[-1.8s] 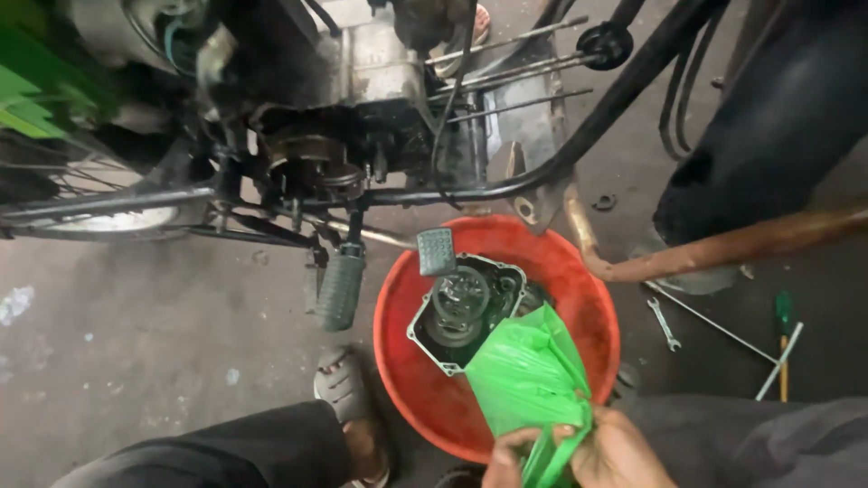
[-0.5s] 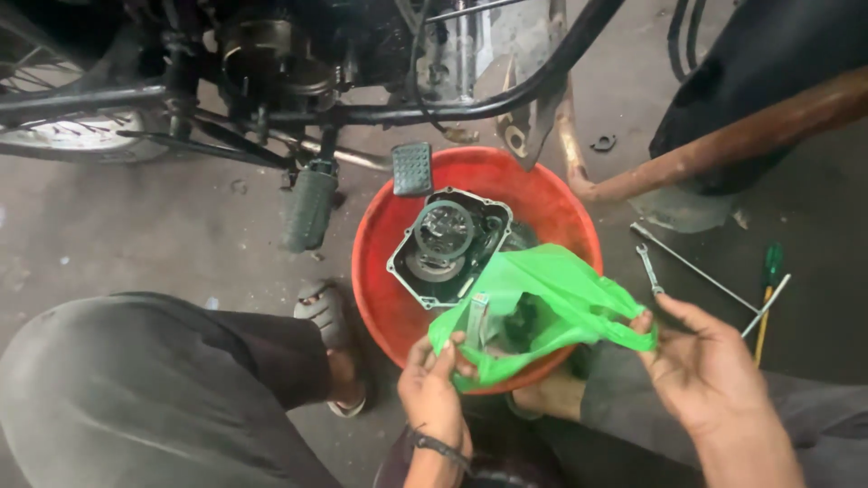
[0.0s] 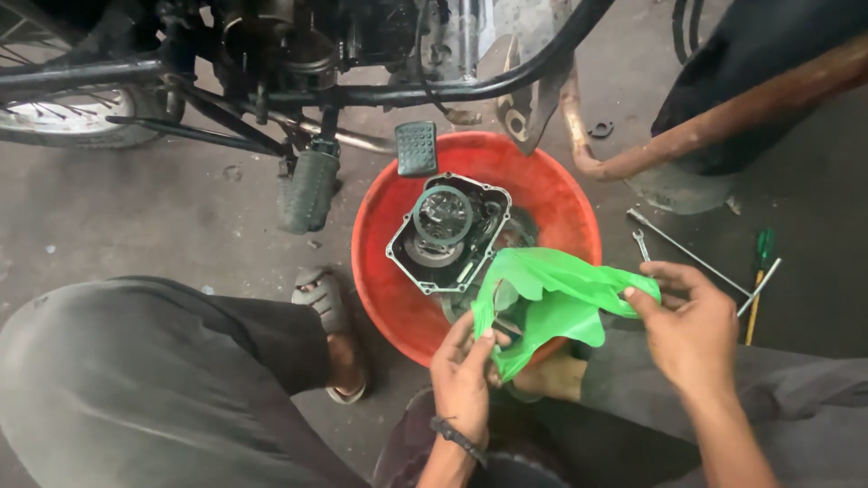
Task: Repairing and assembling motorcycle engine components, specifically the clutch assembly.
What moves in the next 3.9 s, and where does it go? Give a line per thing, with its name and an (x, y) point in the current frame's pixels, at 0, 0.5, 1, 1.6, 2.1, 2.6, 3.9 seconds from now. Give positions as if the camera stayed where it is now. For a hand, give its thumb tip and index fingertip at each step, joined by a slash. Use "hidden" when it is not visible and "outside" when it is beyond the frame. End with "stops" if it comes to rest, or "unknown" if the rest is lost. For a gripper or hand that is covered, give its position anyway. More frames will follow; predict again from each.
green plastic bag: (549, 301) (540, 294) (537, 293) (534, 294) (531, 299) (466, 288) (468, 282)
red Hero parts packet: hidden hidden hidden hidden (511, 304) (579, 289) (551, 338)
left hand: (485, 332)/(486, 310) (493, 344)/(476, 309) (494, 346)/(480, 305) (495, 348)/(485, 310) (491, 351)/(475, 307) (475, 326)/(456, 300) (468, 314)/(491, 302)
right hand: (627, 294)/(645, 266) (624, 274)/(635, 252) (542, 328)/(551, 280) (494, 310)/(509, 275) (526, 293)/(530, 285) (631, 305)/(609, 300) (627, 306)/(578, 318)

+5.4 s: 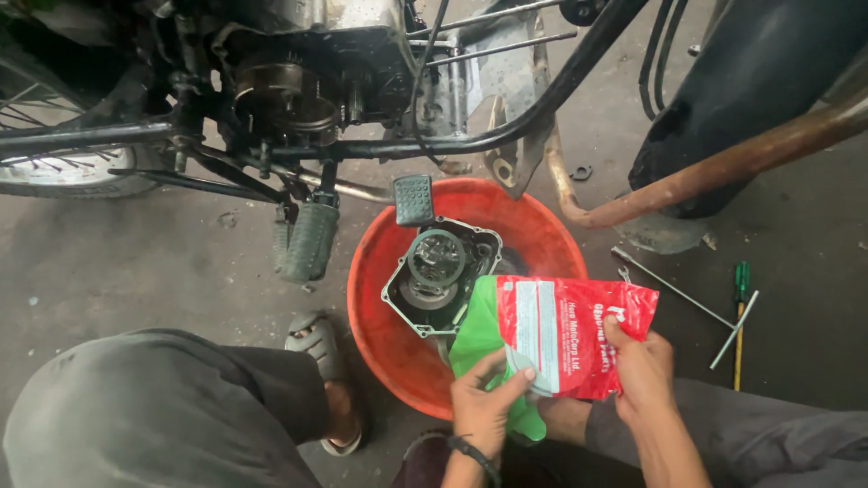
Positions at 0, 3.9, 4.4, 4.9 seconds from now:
green plastic bag: (479, 339) (553, 341) (545, 352) (559, 359)
red Hero parts packet: (572, 336) hidden (703, 399) (780, 386)
left hand: (529, 371)/(519, 347) (471, 382)/(471, 314) (574, 454)/(518, 382) (634, 442)/(585, 359)

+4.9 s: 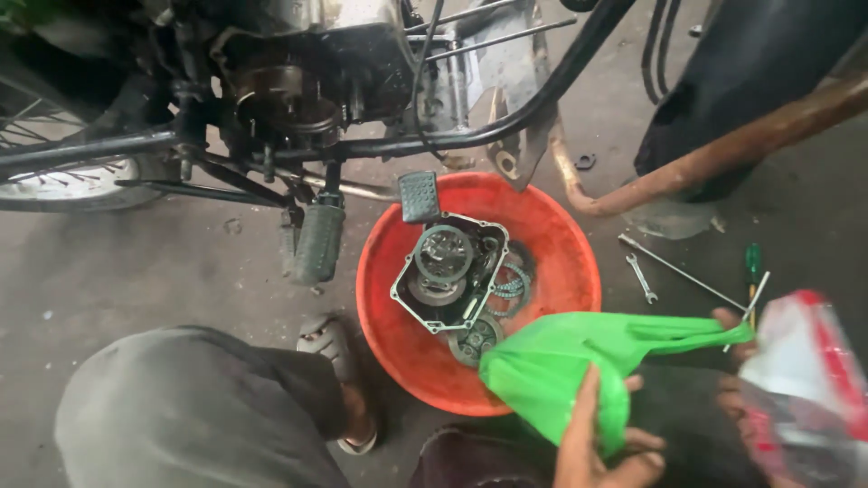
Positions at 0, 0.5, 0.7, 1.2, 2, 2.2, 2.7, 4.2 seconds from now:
green plastic bag: (570, 366) (742, 344) (731, 342) (639, 387) (634, 313) stops
red Hero parts packet: (807, 386) outside outside (692, 325) (642, 362) (624, 359) (542, 388) (520, 364)
left hand: (656, 457)/(598, 368) outside/(825, 340) (721, 393)/(676, 317) (670, 433)/(619, 354) (553, 368)/(576, 362) (569, 381)/(570, 361) (529, 368)/(517, 383) (495, 382)/(486, 362)
right hand: (825, 363)/(767, 327) (806, 394)/(799, 373) outside/(850, 366) (728, 306)/(715, 304) (669, 343)/(669, 330) (654, 341)/(649, 335) (557, 385)/(542, 373) (550, 346)/(543, 340)

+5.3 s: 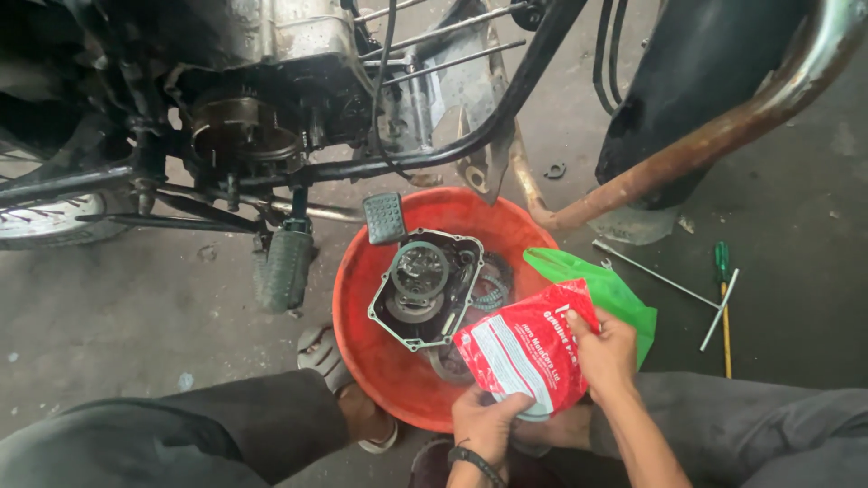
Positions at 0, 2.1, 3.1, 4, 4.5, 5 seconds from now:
green plastic bag: (604, 298) (604, 298) (604, 298) (577, 324) (691, 317) (670, 359)
red Hero parts packet: (529, 352) (592, 310) (719, 354) (681, 352) stops
silver clutch pressure plate: hidden hidden (758, 376) (689, 382) stops
right hand: (569, 314)/(565, 306) (653, 282)/(655, 284) (743, 372)/(739, 364) (628, 297)/(644, 296) (798, 305)/(787, 294) (737, 373)/(766, 361)

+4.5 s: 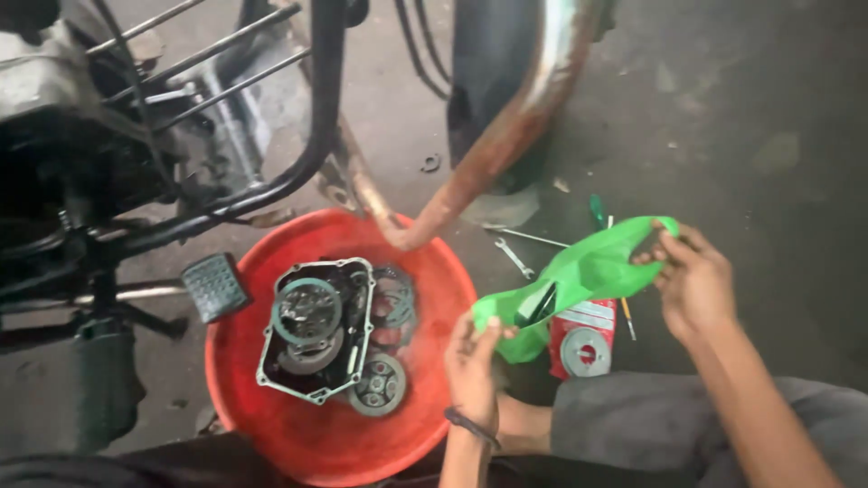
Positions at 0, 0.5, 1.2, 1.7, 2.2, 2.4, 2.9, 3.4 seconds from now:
green plastic bag: (570, 282) (571, 323) (574, 323) (501, 273) stops
blue parts box: (537, 304) (539, 295) (541, 284) (553, 384) (419, 478) outside outside outside
left hand: (483, 321)/(487, 316) (533, 336)/(514, 294) (536, 335)/(503, 284) (477, 365)/(466, 330) (365, 446)/(356, 438) (357, 457)/(329, 452) (364, 471)/(317, 466) outside/(367, 466)
right hand: (659, 238)/(649, 228) (628, 319)/(649, 299) (565, 300)/(560, 284) (599, 420)/(620, 381) (481, 466)/(501, 390) (449, 476)/(427, 428) (444, 485)/(410, 430) (449, 480)/(414, 454)

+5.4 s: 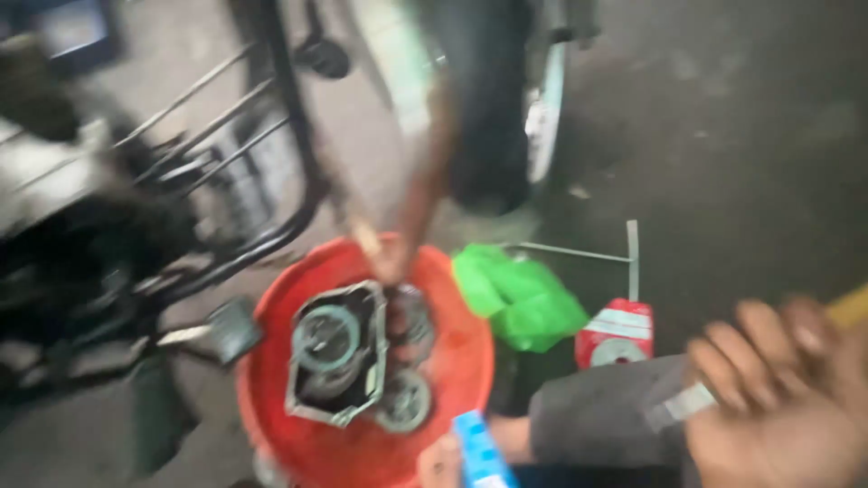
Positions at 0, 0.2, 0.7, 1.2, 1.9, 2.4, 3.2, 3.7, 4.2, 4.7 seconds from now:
blue parts box: (481, 454) outside outside outside outside outside outside outside outside outside
green-handled yellow screwdriver: (814, 325) outside (728, 468) (717, 449) (664, 384) (617, 371) (740, 399) (747, 442) (705, 416) (731, 267)
left hand: (466, 467)/(476, 463) (480, 479)/(479, 487) outside outside/(446, 487) outside outside outside outside outside outside
right hand: (820, 321)/(775, 352) (785, 479)/outside outside (722, 480)/outside (647, 460)/outside (610, 443)/(592, 487) (699, 475)/outside (705, 483)/outside (675, 467)/outside (723, 289)/(696, 299)

